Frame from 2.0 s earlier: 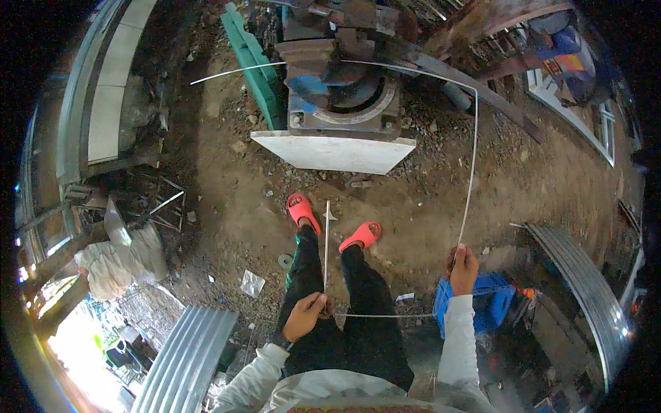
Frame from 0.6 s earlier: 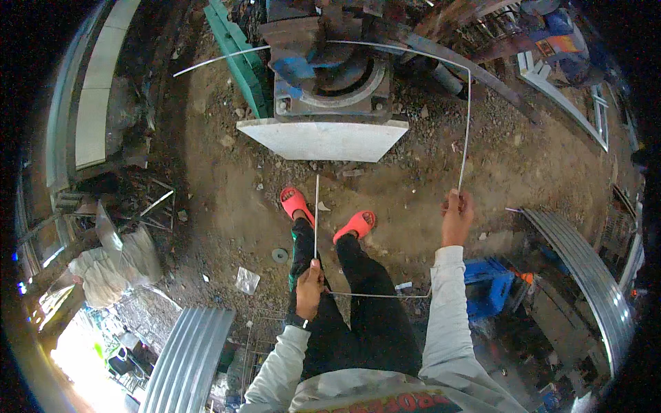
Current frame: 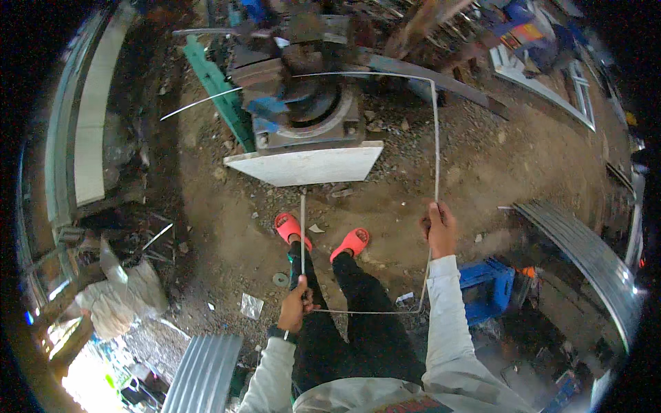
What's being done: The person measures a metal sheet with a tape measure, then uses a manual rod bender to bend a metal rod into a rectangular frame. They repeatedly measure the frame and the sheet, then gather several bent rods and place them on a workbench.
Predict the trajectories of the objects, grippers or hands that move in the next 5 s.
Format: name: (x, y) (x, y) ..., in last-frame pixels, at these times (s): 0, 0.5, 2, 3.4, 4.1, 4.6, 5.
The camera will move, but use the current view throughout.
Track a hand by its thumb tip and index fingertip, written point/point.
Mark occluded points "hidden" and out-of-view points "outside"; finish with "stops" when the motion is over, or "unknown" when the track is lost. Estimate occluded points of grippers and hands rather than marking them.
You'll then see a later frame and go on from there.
bent metal rod frame: (356, 192) (355, 192) (249, 174) (240, 168) (237, 165) (248, 177) (242, 167)
long flat steel bender lever: (439, 80) (434, 76) (374, 199) (361, 216) (343, 173) (352, 172) (354, 192)
left hand: (302, 278)/(309, 297) (303, 295)/(315, 306) (154, 159)/(151, 166) (154, 130)/(153, 135) (138, 145)/(141, 145) (151, 169)/(151, 173) (139, 136)/(140, 139)
right hand: (433, 202)/(425, 205) (486, 108)/(498, 100) (365, 277)/(394, 280) (329, 291)/(358, 293) (312, 191)/(324, 186) (332, 188)/(338, 187) (341, 204)/(351, 197)

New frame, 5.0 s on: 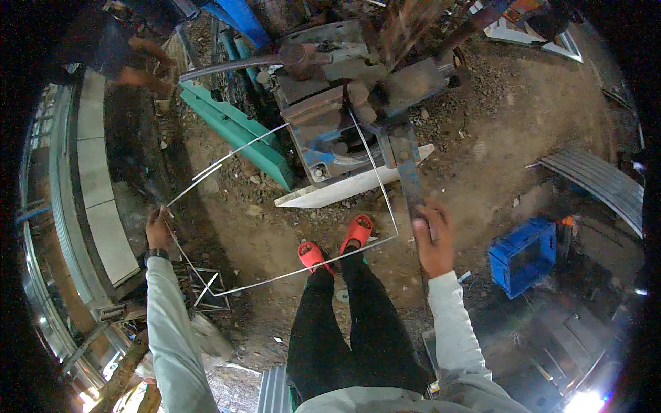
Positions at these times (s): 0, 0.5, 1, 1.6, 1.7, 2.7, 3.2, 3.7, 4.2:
bent metal rod frame: (284, 204) (283, 205) (284, 207) (280, 211) (278, 210) (281, 215) (281, 222) (285, 224) (285, 226)
long flat steel bender lever: (414, 201) (427, 209) (423, 220) (425, 222) (423, 220) (405, 234) stops
steel bender clamp handle: (238, 65) (238, 65) (238, 65) (238, 65) (238, 65) (333, 72) (348, 65) (345, 64) (332, 51)
left hand: (162, 207)/(164, 209) (173, 204)/(172, 206) (173, 197)/(174, 199) (172, 199)/(173, 202) (172, 199)/(172, 201) (168, 214)/(174, 215) (158, 235)/(164, 238) (162, 243)/(167, 243) (163, 245)/(167, 246)
right hand: (419, 222)/(424, 211) (456, 270)/(456, 268) (417, 299)/(425, 295) (406, 308)/(425, 293) (408, 307)/(425, 290) (356, 209)/(392, 212) (455, 100)/(454, 108) (418, 45)/(419, 53) (345, 18)/(349, 18)

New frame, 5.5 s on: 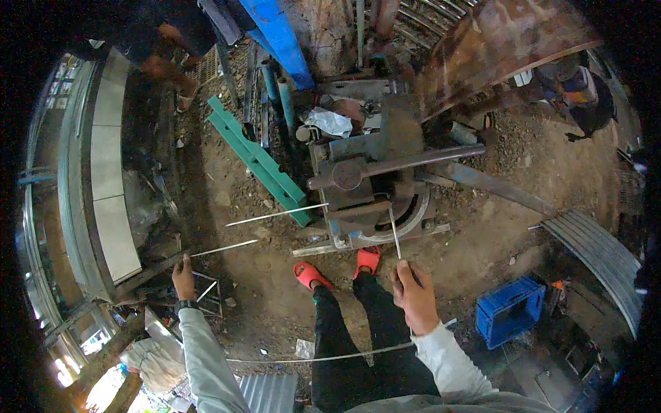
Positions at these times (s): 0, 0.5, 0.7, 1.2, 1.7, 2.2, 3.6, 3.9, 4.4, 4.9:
bent metal rod frame: (305, 285) (314, 310) outside outside outside outside outside outside outside outside
left hand: (185, 255)/(187, 258) (174, 293)/(180, 288) (139, 389)/(142, 381) outside outside outside outside outside outside outside
right hand: (402, 262)/(395, 275) (488, 291)/(469, 291) (568, 322)/(535, 279) unknown

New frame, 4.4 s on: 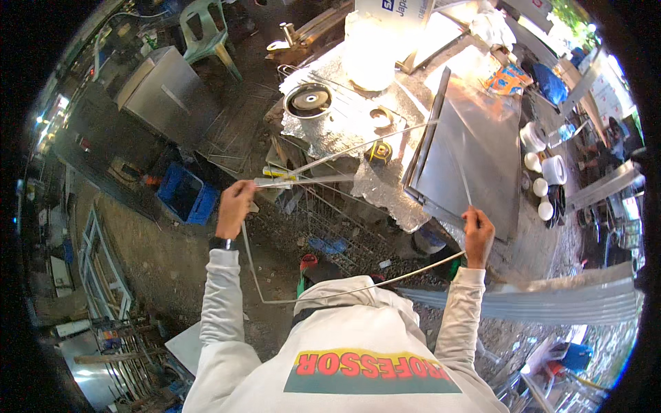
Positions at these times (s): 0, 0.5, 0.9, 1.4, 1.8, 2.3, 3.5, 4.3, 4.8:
bent metal rod frame: (356, 215) (348, 204) (334, 202) (426, 176) (445, 185) (444, 185) (417, 120) (367, 179) (322, 182)
left hand: (253, 183)/(257, 191) (218, 182)/(224, 185) (216, 173)/(226, 179) (330, 185)/(339, 190) (355, 208)/(362, 212) (359, 207)/(364, 210) (301, 57)/(327, 61) (298, 121)/(332, 150) (275, 95)/(304, 134)
right hand: (473, 209)/(467, 219) (488, 198)/(479, 209) (473, 206)/(465, 216) (518, 177)/(524, 176) (446, 279)/(460, 276) (442, 288)/(450, 288) (466, 275)/(455, 275) (423, 205)/(422, 181) (397, 172)/(380, 174)

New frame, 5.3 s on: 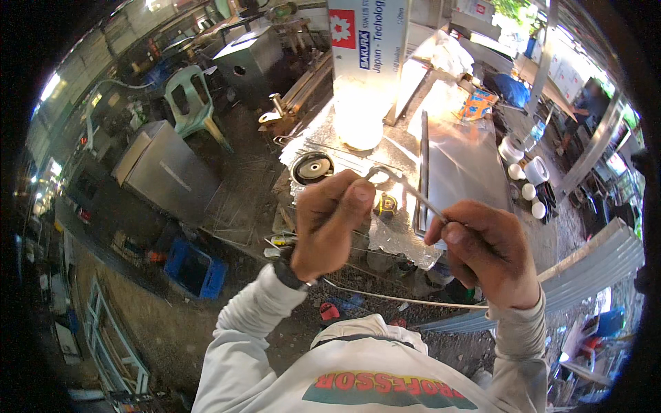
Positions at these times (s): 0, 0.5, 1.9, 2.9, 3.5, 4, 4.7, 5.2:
bent metal rod frame: (398, 253) (376, 208) (430, 213) (440, 215) (415, 226) stops
yellow and black tape measure: (386, 205) (386, 205) (386, 205) (383, 206) (381, 248) (416, 293) (455, 297) (458, 299)
left hand: (364, 186)/(365, 210) (276, 111)/(305, 109) (368, 229)/(374, 234) (383, 222)/(386, 197) (375, 269)/(374, 234) (396, 291)/(396, 290) (343, 241)/(350, 245) (339, 238)/(350, 244)
right hand: (444, 231)/(431, 243) (530, 167)/(507, 141) (464, 282)/(466, 280) (411, 275)/(409, 281) (412, 276)/(406, 262) (408, 305)/(409, 291) (450, 309)/(452, 309) (452, 307)/(452, 307)

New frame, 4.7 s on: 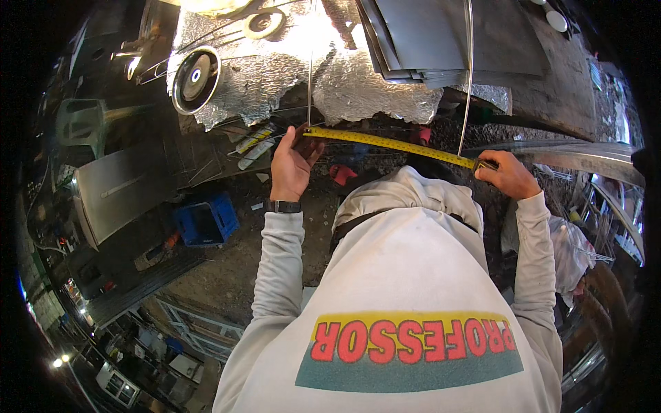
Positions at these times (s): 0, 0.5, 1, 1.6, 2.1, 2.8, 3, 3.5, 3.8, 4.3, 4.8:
yellow and black tape measure: (485, 166) (487, 165) (482, 163) (482, 170) (482, 171) (509, 64) (509, 8) outside outside outside outside
left hand: (293, 130)/(306, 127) (286, 127)/(304, 125) (290, 132)/(297, 131) (291, 133)/(293, 130) (290, 137)/(292, 133) (274, 95)/(285, 93) outside outside outside outside outside
right hand: (479, 174)/(482, 167) (481, 169)/(479, 162) (476, 168)/(475, 161) (474, 168)/(471, 169) (473, 165)/(472, 169) (504, 54)/(494, 58) outside outside outside outside outside

